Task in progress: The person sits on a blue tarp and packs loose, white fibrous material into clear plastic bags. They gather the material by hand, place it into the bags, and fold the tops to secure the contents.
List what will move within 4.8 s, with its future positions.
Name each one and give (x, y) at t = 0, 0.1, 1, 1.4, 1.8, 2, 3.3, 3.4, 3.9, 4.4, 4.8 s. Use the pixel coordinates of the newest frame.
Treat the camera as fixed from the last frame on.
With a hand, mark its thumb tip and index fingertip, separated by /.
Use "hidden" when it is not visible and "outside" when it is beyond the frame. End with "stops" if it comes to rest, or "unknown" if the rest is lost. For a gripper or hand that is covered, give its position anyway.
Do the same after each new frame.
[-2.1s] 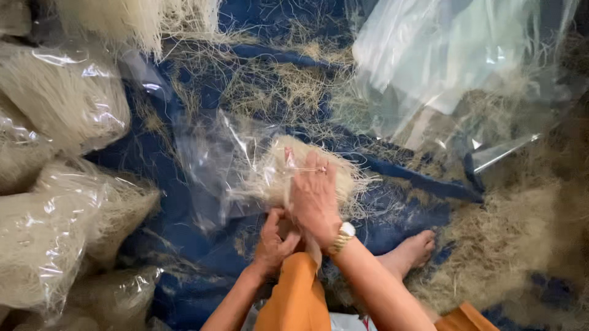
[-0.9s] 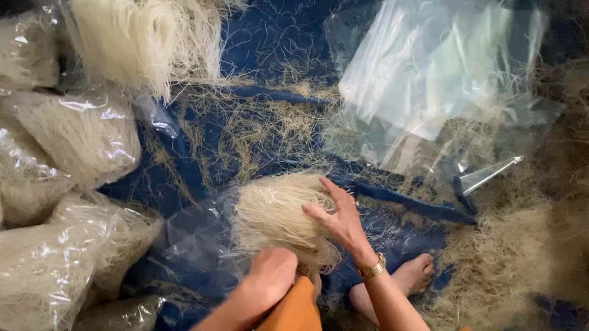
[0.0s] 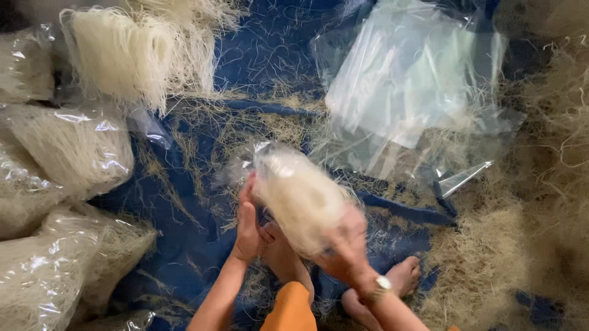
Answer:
clear plastic bag with a bundle of white fibers: (296, 198) (290, 197) (272, 193) (272, 190) (267, 195) (269, 196) (274, 186) (273, 185) (275, 185) (267, 186) (265, 190)
left hand: (250, 211)/(254, 184) (254, 217)/(252, 193) (290, 259)/(299, 212) (268, 206)/(267, 204) (262, 231)/(257, 231) (252, 243)/(255, 241) (269, 209)/(272, 203) (275, 214)/(274, 202) (261, 195)/(266, 218) (286, 224)/(312, 203) (287, 245)/(299, 235)
right hand: (307, 253)/(322, 230) (308, 253)/(305, 249) (290, 240)/(312, 192) (287, 230)/(301, 198) (286, 229)/(307, 198) (286, 231)/(310, 203) (286, 223)/(291, 210) (288, 228)/(295, 205) (289, 224)/(288, 211) (288, 216)/(296, 221) (296, 206)/(302, 210)

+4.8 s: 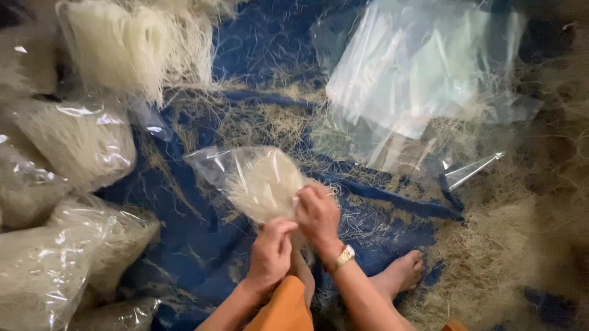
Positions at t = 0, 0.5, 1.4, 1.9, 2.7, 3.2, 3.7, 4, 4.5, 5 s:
clear plastic bag with a bundle of white fibers: (262, 184) (300, 180) (302, 183) (300, 172) (332, 209) (342, 202) (338, 214) (328, 207) (326, 206) (347, 199)
left hand: (285, 239)/(296, 230) (292, 206)/(284, 176) (317, 228)/(311, 239) (314, 205)/(313, 205) (317, 196)/(328, 174) (309, 189)/(308, 186) (316, 207)/(300, 203) (288, 203)/(284, 191) (286, 203)/(278, 192) (297, 180)/(299, 177)
right hand: (295, 200)/(301, 203) (338, 184)/(335, 188) (311, 239)/(306, 223) (313, 239)/(320, 201) (331, 213)/(336, 201) (323, 218)/(316, 206) (364, 221)/(351, 170) (364, 214)/(360, 203) (364, 207)/(366, 213) (401, 205)/(403, 209)

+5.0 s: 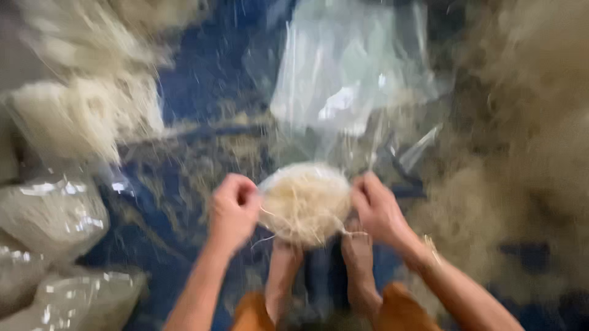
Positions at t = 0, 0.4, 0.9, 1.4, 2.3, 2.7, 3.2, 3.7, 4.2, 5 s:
clear plastic bag with a bundle of white fibers: (304, 203) (308, 202) (313, 195) (308, 193) (305, 244) (300, 223) (314, 217) (331, 209) (313, 213) (322, 221)
left hand: (255, 198)/(254, 195) (242, 205)/(250, 189) (278, 198)/(281, 208) (253, 209)/(265, 190) (215, 205)/(239, 220) (220, 204)/(239, 207) (391, 210)/(405, 207) (323, 172)/(317, 184) (391, 246)/(352, 236) (317, 203)/(306, 190)
right hand: (354, 196)/(357, 199) (365, 207)/(365, 213) (329, 194)/(324, 169) (366, 192)/(379, 202) (387, 269)/(427, 310) (370, 247)/(384, 274) (405, 269)/(401, 257) (380, 230)/(378, 220) (357, 257)/(355, 230) (339, 188)/(349, 192)

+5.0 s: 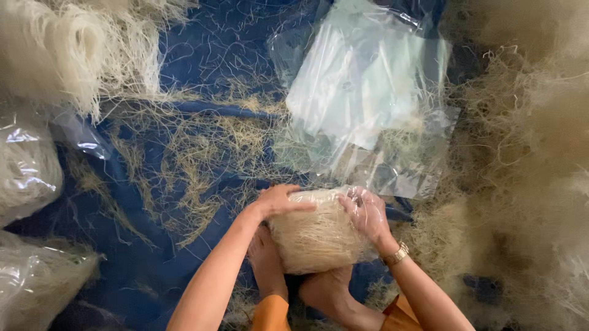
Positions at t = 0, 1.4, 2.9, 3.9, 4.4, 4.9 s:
clear plastic bag with a bundle of white fibers: (315, 230) (320, 242) (353, 256) (337, 259) (340, 266) (325, 218)
left hand: (317, 211)/(302, 193) (324, 248)/(324, 218) (332, 246)/(342, 230) (342, 267)/(331, 279) (361, 326)/outside (320, 234)/(305, 217)
right hand: (339, 200)/(347, 205) (345, 243)/(342, 208) (391, 270)/(409, 241) (348, 283)/(335, 277) (326, 262)/(326, 264) (327, 287)/(334, 263)

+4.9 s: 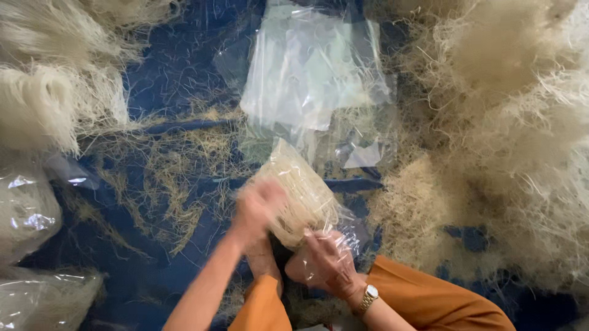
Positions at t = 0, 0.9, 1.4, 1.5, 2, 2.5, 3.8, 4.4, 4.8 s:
clear plastic bag with a bundle of white fibers: (296, 200) (305, 250) (308, 250) (307, 251) (307, 256) (306, 254) (299, 248) (305, 240) (306, 245)
left hand: (286, 211)/(271, 200) (278, 238)/(261, 237) (276, 232)/(273, 221) (276, 230)/(271, 220) (280, 227)/(273, 224) (279, 227)/(269, 223) (274, 235)/(256, 211) (279, 228)/(259, 203) (318, 269)/(314, 253)
right hand: (311, 263)/(311, 238) (322, 271)/(333, 226) (320, 253)/(326, 218) (319, 258)/(326, 228) (313, 274)/(316, 231) (310, 270)/(309, 221) (319, 284)/(312, 270) (369, 222)/(376, 207) (346, 212)/(341, 206)

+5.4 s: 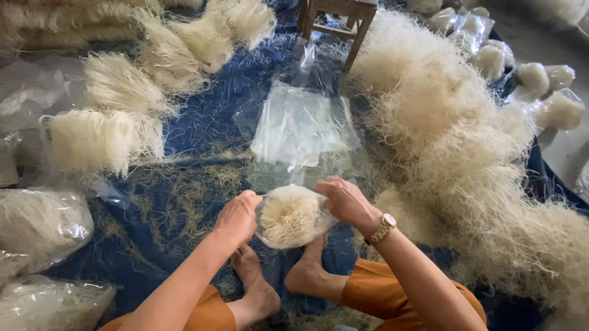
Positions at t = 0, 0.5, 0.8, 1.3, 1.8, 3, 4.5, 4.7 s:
clear plastic bag with a bundle of white fibers: (291, 217) (283, 216) (282, 215) (283, 216) (281, 217) (281, 212) (288, 235) (288, 235)
left hand: (251, 220)/(263, 206) (258, 224)/(266, 200) (253, 223)/(261, 198) (259, 220)/(262, 197) (258, 240)/(261, 203) (247, 235)/(245, 197) (246, 260)/(246, 230) (245, 260)/(244, 232)
right hand: (321, 208)/(316, 197) (293, 213)/(295, 215) (292, 216)/(289, 214) (290, 223)/(289, 216) (282, 220)/(282, 221) (324, 191)/(323, 199) (330, 221)/(286, 215) (326, 230)/(288, 227)

